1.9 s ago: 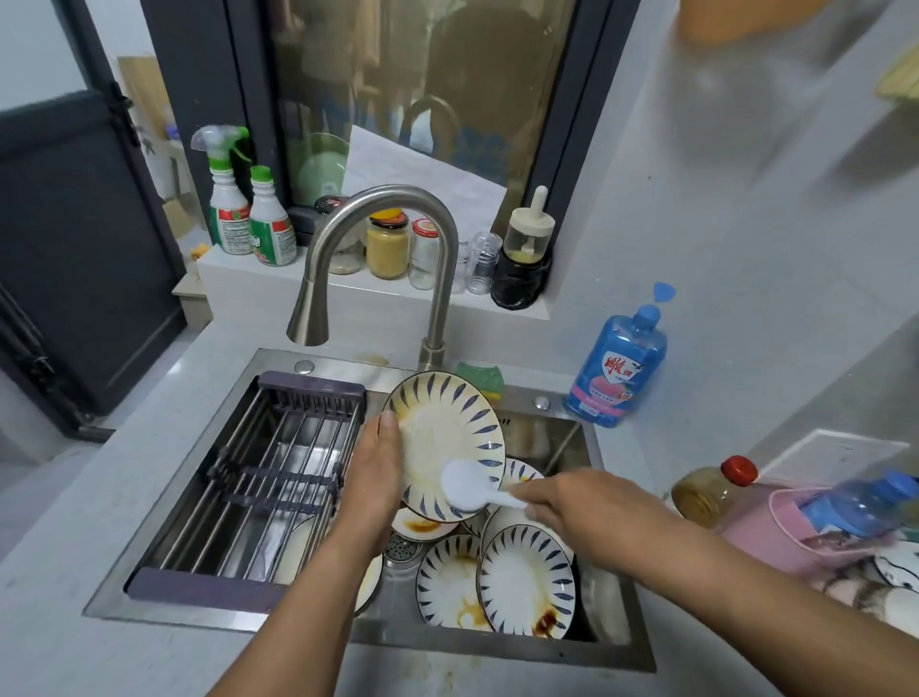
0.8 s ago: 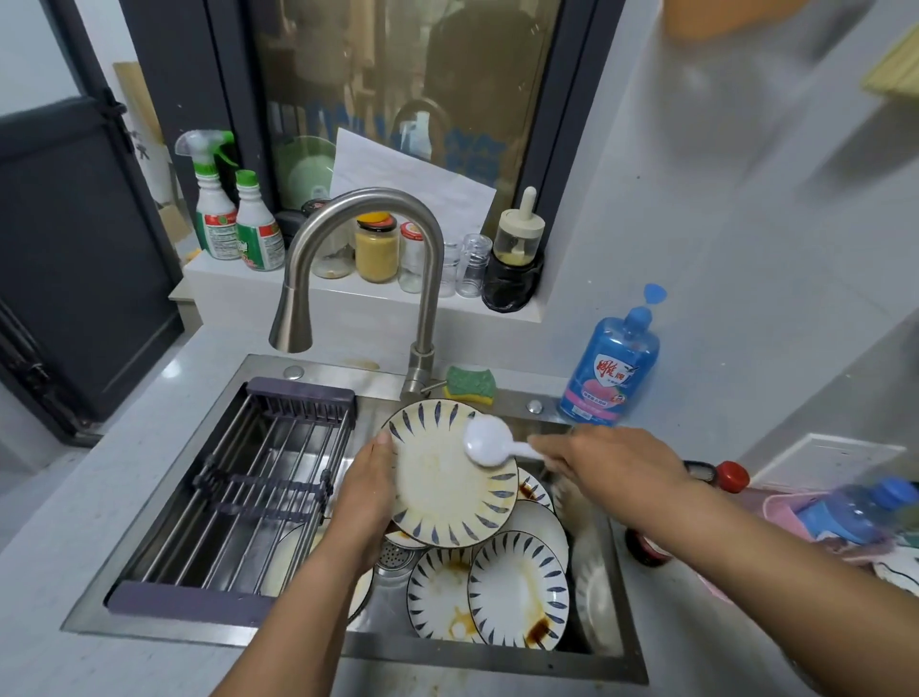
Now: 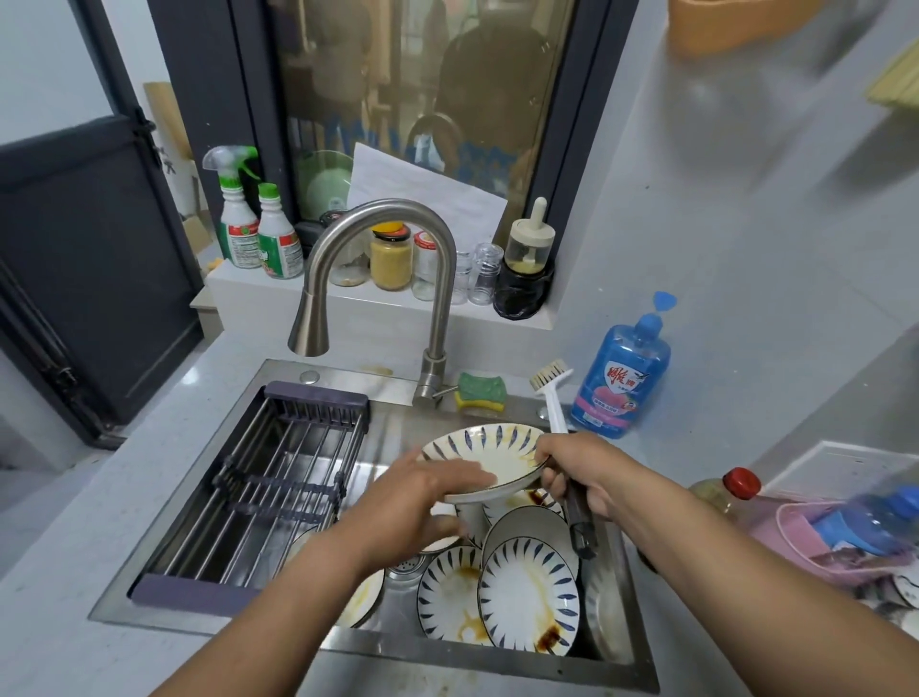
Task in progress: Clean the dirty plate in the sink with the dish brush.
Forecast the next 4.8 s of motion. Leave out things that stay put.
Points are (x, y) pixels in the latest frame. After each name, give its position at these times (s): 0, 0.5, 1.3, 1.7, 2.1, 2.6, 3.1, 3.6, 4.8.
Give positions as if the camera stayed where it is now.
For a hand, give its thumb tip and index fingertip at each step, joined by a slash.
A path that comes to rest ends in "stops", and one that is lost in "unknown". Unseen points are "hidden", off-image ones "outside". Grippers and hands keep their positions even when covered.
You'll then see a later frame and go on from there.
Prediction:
white dish brush: (557, 420) (487, 424) (528, 403) (519, 453) (532, 427) (514, 463) (539, 414) (483, 398) (531, 429)
blue-striped plate: (484, 460) (451, 466) (449, 449) (420, 438) (427, 437) (408, 425) (433, 441) (469, 472) (443, 418)
left hand: (478, 530)/(499, 469) (464, 483)/(450, 443) (444, 466)/(436, 419) (417, 431)/(415, 422) (412, 440)/(417, 428) (390, 431)/(399, 420) (426, 462)/(430, 435) (471, 486)/(467, 444) (416, 418)/(435, 401)
right hand: (538, 461)/(536, 457) (518, 428)/(495, 407) (555, 412)/(535, 402) (545, 463)/(532, 445) (556, 443)/(541, 426) (546, 484)/(525, 443) (566, 422)/(547, 414) (505, 393)/(514, 406) (595, 439)/(547, 397)

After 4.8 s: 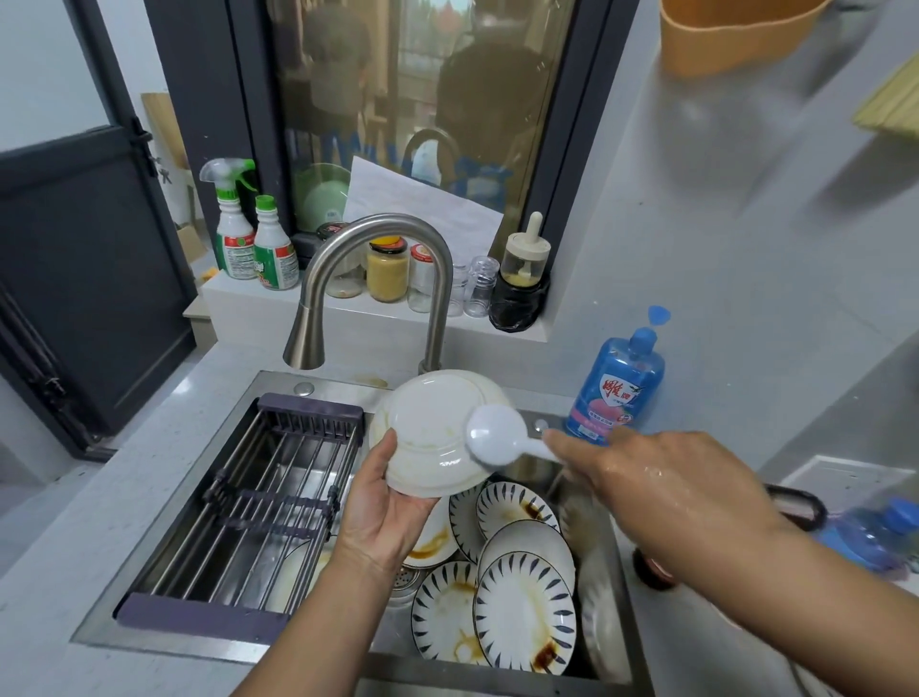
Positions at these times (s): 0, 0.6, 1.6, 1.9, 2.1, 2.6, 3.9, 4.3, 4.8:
white dish brush: (528, 446) (511, 444) (464, 464) (446, 493) (435, 510) (408, 515) (415, 521) (402, 518) (435, 496)
blue-striped plate: (439, 433) (438, 450) (400, 523) (378, 540) (360, 547) (338, 581) (321, 587) stops
left hand: (413, 433)/(432, 414) (418, 449)/(436, 433) (426, 549)/(443, 516) (403, 581)/(412, 522) (386, 588)/(395, 526) (377, 609)/(364, 546) (376, 586)/(344, 546) (403, 554)/(349, 534) (442, 529)/(440, 529)
right hand: (593, 456)/(545, 413) (528, 449)/(526, 446) (470, 473)/(475, 496) (469, 498)/(478, 522) (458, 507)/(455, 514) (429, 511)/(428, 519) (430, 518)/(430, 520) (418, 517)/(419, 523) (454, 499)/(449, 498)

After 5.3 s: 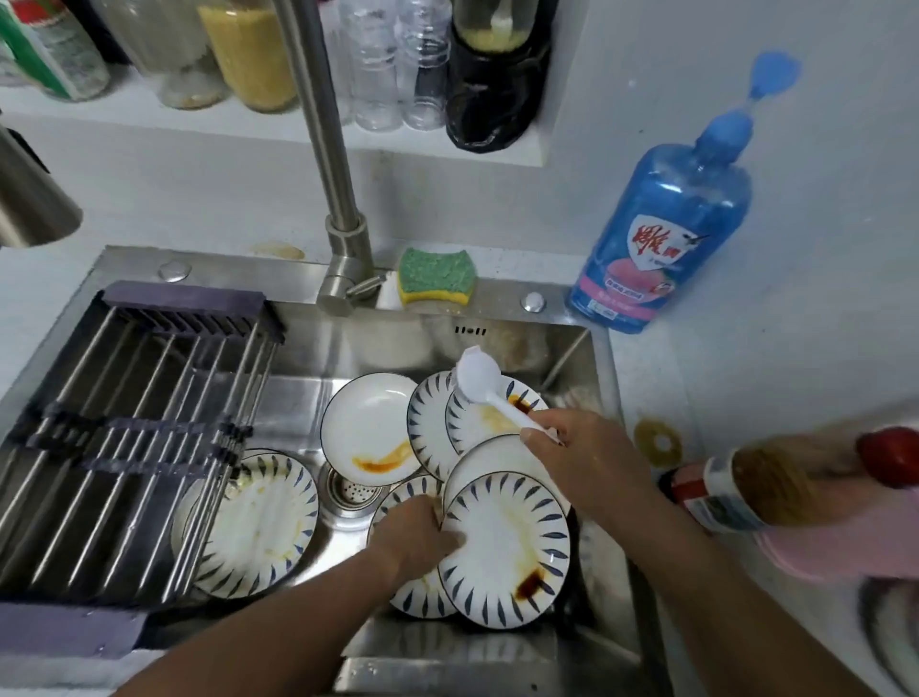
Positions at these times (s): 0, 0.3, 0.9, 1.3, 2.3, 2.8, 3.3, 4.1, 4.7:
white dish brush: (504, 407) (496, 414) (497, 405) (467, 414) (380, 499) (267, 525) (404, 424) (337, 446) (332, 577)
blue-striped plate: (504, 549) (504, 552) (507, 546) (422, 436) (220, 492) (209, 512) (348, 544) (296, 559) (218, 470)
left hand: (465, 532)/(438, 531) (448, 549)/(450, 539) (445, 539)/(464, 528) (369, 474)/(382, 434) (142, 386)/(219, 411) (100, 374)/(220, 413) (232, 419)/(299, 426) (142, 425)/(282, 428) (91, 409)/(215, 385)
right hand: (526, 423)/(523, 418) (519, 431)/(516, 419) (522, 421)/(518, 413) (503, 415)/(498, 420) (403, 533)/(407, 483) (324, 568)/(301, 488) (457, 460)/(441, 407) (388, 490)/(390, 431) (365, 617)/(385, 597)

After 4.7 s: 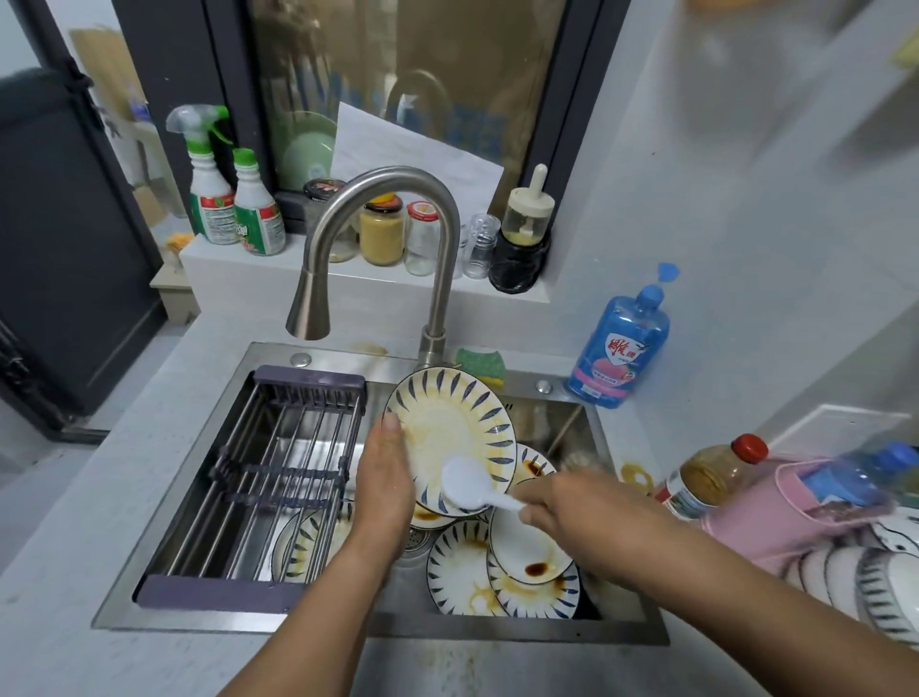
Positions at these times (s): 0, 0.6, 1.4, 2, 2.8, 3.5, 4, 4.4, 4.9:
white dish brush: (494, 497) (522, 476) (515, 433) (516, 449) (533, 376) (469, 408) (455, 409) (515, 387) (527, 359)
blue-striped plate: (449, 438) (451, 443) (454, 444) (440, 439) (467, 439) (435, 453) (441, 441) (423, 417) (461, 422)
left hand: (394, 409)/(415, 411) (382, 421)/(401, 418) (384, 408)/(404, 411) (378, 409)/(391, 406) (410, 405)/(422, 408) (443, 462)/(433, 421) (447, 460)/(434, 415) (419, 429)/(407, 401) (450, 445)/(449, 415)
right hand: (519, 507)/(517, 511) (556, 484)/(548, 494) (548, 443)/(532, 437) (545, 456)/(527, 451) (521, 422)/(520, 419) (501, 410)/(473, 386) (483, 419)/(456, 389) (537, 394)/(513, 378) (495, 405)/(504, 384)

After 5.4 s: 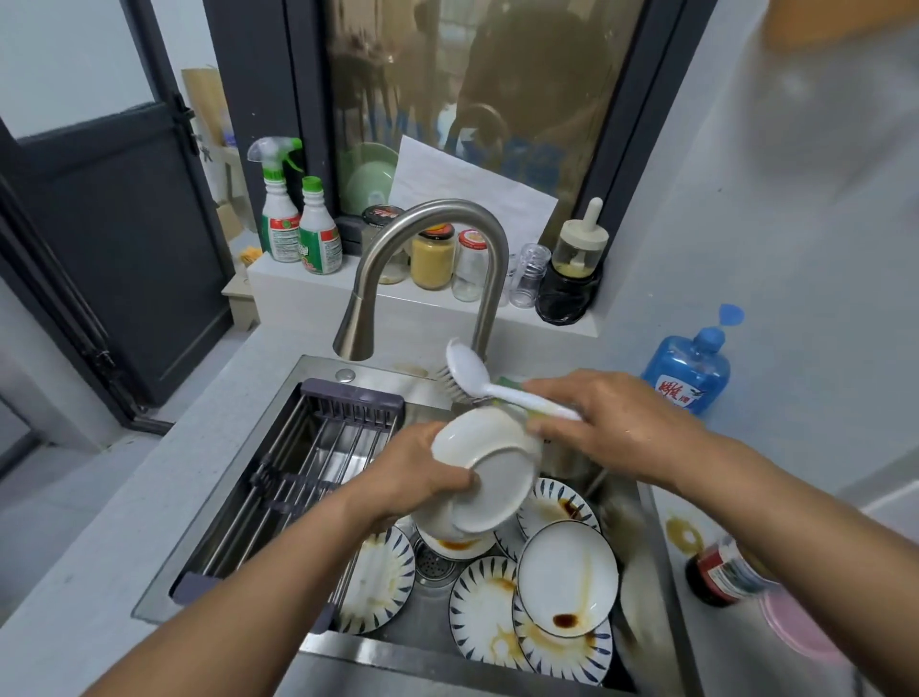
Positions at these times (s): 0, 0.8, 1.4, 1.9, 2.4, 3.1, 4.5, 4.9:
white dish brush: (510, 394) (538, 405) (520, 477) (574, 419) (559, 388) (539, 422) (529, 365) (541, 427)
blue-striped plate: (478, 473) (465, 458) (450, 438) (457, 430) (478, 459) (473, 458) (479, 418) (480, 433)
left hand: (474, 484)/(476, 444) (457, 470)/(443, 434) (444, 432)/(444, 434) (441, 438)/(446, 425) (453, 440)/(472, 431) (435, 433)/(455, 426) (443, 445)/(441, 390) (425, 426)/(455, 427)
right hand: (524, 418)/(505, 381) (565, 410)/(545, 399) (550, 496)/(525, 453) (615, 440)/(580, 412) (595, 394)/(568, 376) (559, 432)/(548, 426) (528, 435)/(569, 421) (543, 471)/(540, 429)

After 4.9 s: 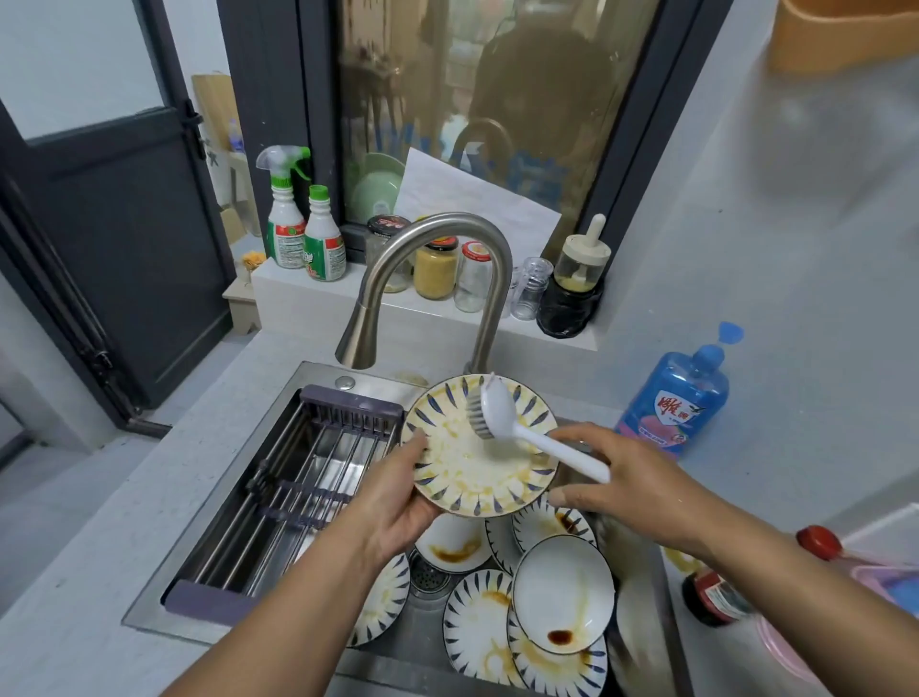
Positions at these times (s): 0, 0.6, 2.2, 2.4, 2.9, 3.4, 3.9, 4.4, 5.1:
white dish brush: (543, 441) (534, 458) (460, 524) (462, 524) (468, 525) (476, 532) (497, 505) (558, 489) (575, 518)
blue-striped plate: (481, 446) (485, 498) (382, 572) (369, 583) (360, 591) (359, 578) stops
white dark-rimmed plate: (563, 593) (563, 593) (563, 593) (563, 593) (563, 593) (563, 593) (563, 593) (566, 580) (514, 491)
left hand: (426, 436)/(455, 438) (439, 480)/(449, 468) (381, 592)/(403, 596) (371, 600)/(398, 607) (392, 604)/(398, 614) (418, 595)/(419, 604) (443, 550)/(453, 558) (523, 565)/(525, 554) (472, 452)/(479, 468)
right hand: (544, 486)/(541, 443) (582, 479)/(540, 449) (481, 519)/(466, 515) (481, 521)/(471, 519) (486, 522)/(475, 514) (491, 528)/(482, 522) (511, 507)/(505, 504) (572, 496)/(566, 497) (596, 512)/(590, 517)

